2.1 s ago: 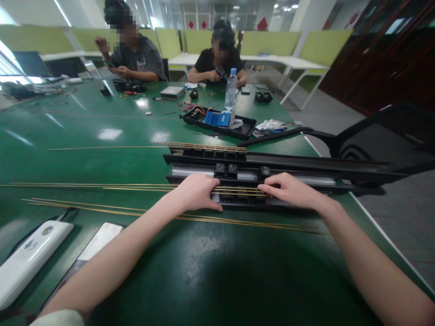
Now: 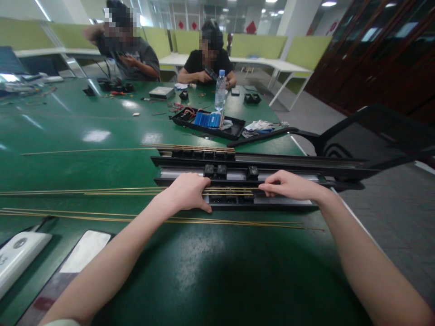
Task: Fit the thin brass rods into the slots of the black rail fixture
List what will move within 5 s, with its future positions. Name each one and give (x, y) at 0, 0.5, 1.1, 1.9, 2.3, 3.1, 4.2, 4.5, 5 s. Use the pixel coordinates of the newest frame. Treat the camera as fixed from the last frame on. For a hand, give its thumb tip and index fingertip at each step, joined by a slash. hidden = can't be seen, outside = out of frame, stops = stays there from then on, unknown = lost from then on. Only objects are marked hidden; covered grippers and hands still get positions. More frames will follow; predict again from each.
right hand: (260, 188)/(272, 198) (270, 189)/(281, 198) (282, 190)/(290, 197) (257, 187)/(264, 196) (246, 186)/(261, 194) (247, 188)/(258, 198) (261, 188)/(273, 197) (264, 189)/(276, 198) (273, 190)/(282, 198)

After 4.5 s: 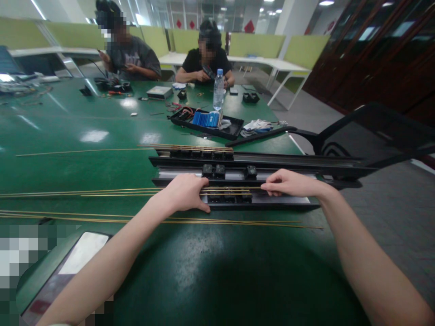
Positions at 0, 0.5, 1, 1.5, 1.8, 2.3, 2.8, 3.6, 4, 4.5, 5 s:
right hand: (262, 189)/(274, 197) (270, 189)/(280, 197) (279, 190)/(283, 197) (257, 188)/(261, 196) (245, 188)/(257, 197) (244, 188)/(257, 197) (249, 189)/(261, 197) (266, 189)/(273, 197) (275, 191)/(280, 197) (282, 190)/(286, 196) (288, 190)/(290, 196)

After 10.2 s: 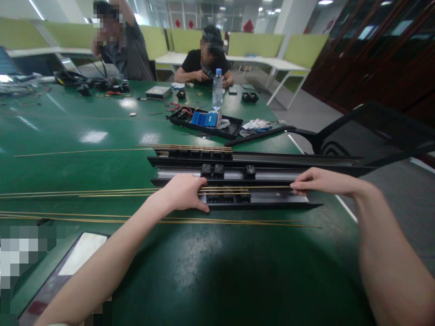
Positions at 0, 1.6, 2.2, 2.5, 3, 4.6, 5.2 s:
right hand: (292, 188)/(302, 196) (320, 183)/(325, 194) (277, 181)/(275, 184) (244, 187)/(254, 194) (243, 187)/(254, 195) (271, 190)/(278, 197) unknown

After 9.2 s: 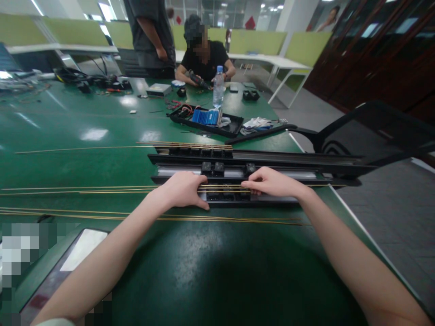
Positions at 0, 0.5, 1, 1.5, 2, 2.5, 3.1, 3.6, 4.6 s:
right hand: (242, 186)/(255, 195) (246, 185)/(255, 195) (253, 187)/(260, 195) (262, 187)/(269, 195) (273, 188)/(277, 195) (283, 188)/(287, 195) (310, 187)/(308, 193) (326, 186)/(323, 190) (348, 187)/(343, 188)

